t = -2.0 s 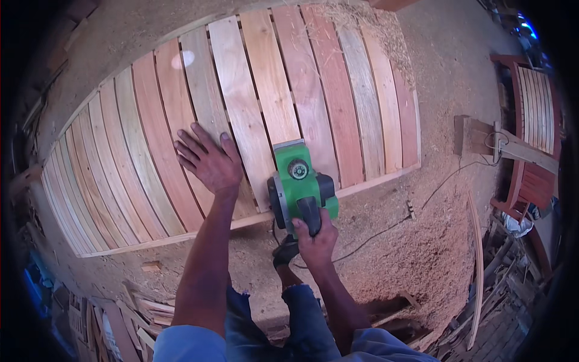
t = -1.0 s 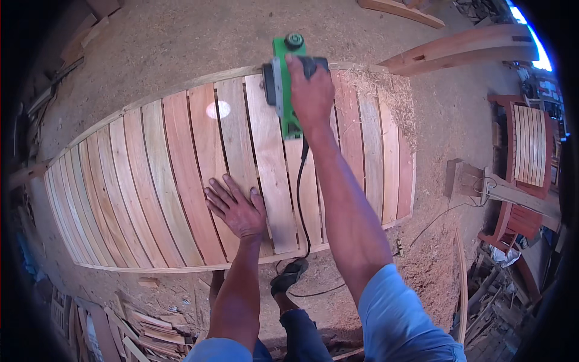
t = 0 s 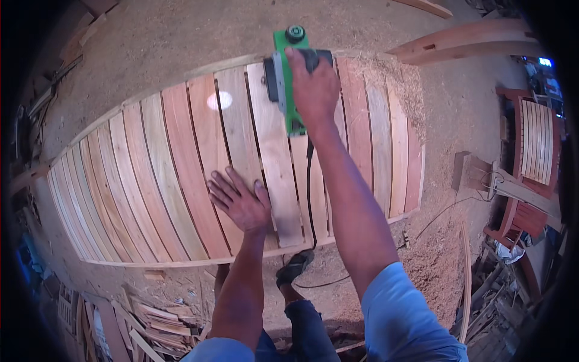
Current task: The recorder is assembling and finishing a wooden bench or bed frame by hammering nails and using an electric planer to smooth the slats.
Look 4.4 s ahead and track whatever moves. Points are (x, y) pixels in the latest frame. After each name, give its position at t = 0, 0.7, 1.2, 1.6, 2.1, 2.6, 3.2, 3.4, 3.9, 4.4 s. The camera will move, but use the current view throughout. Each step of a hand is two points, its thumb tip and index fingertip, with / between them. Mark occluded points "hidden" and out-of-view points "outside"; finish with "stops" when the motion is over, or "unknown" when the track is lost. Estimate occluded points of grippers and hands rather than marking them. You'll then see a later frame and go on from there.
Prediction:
green electric planer: (295, 77) (306, 258) (297, 244) (288, 204) (274, 127) (269, 117) (278, 248) (274, 226) (255, 146) (242, 76)
left hand: (257, 182)/(227, 167) (249, 175)/(223, 160) (243, 184)/(230, 164) (244, 187)/(231, 166) (244, 189)/(231, 168) (242, 187)/(231, 167) (201, 167)/(188, 148) (206, 166)/(190, 147) (206, 171)/(191, 150) (208, 170)/(192, 149)
right hand: (287, 52)/(308, 67) (298, 283)/(312, 272) (287, 271)/(301, 263) (278, 225)/(292, 223) (261, 120)/(281, 130) (258, 97)/(278, 108) (270, 276)/(283, 268) (265, 250)/(281, 245) (244, 149)/(262, 157) (227, 51)/(256, 66)

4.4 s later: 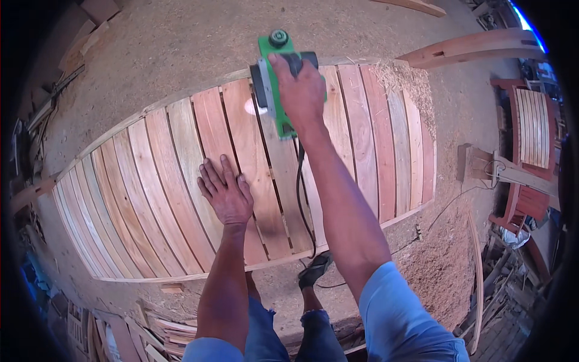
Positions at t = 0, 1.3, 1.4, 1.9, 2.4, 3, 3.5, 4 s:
green electric planer: (282, 81) (300, 286) (293, 282) (279, 260) (257, 207) (231, 129) (282, 271) (269, 226)
left hand: (240, 177)/(223, 156) (261, 273)/(269, 253) (245, 260)/(250, 240) (214, 221)/(199, 199) stops
right hand: (271, 57)/(292, 73) (294, 310)/(306, 302) (289, 306)/(300, 297) (274, 286)/(286, 279) (249, 227)/(267, 225) (216, 119)/(244, 124) (279, 293)/(292, 286) (260, 240)/(277, 241)

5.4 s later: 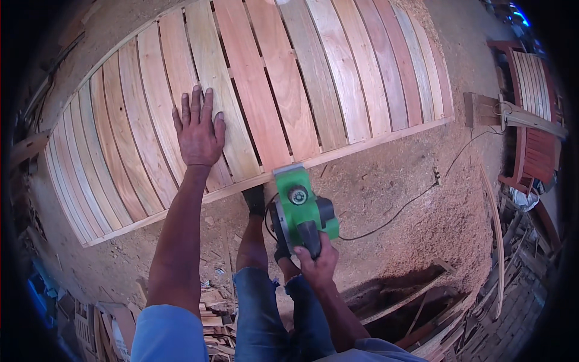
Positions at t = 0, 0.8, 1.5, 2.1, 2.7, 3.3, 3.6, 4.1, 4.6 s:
green electric planer: (300, 213) (269, 146) (226, 20) (247, 83) (248, 62) outside (288, 114) (269, 53) outside
right hand: (293, 246)/(309, 234) (261, 174)/(280, 172) (214, 9)/(242, 20) (240, 87)/(263, 88) (237, 69)/(262, 79) outside (282, 139)/(300, 137) (256, 66)/(280, 72) outside

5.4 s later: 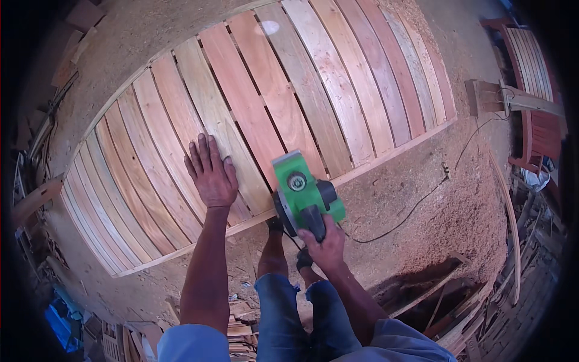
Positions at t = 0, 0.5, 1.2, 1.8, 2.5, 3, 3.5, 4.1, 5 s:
green electric planer: (303, 197) (254, 85) (305, 157) (391, 230) (390, 237) (403, 240) (417, 236) (430, 229) (458, 137)
right hand: (298, 232)/(317, 219) (236, 93)/(264, 97) (296, 180)/(317, 166) (391, 246)/(396, 244) (391, 255)/(392, 254) (404, 251)/(402, 253) (418, 245)/(415, 249) (432, 235)/(429, 240) (463, 153)/(463, 153)

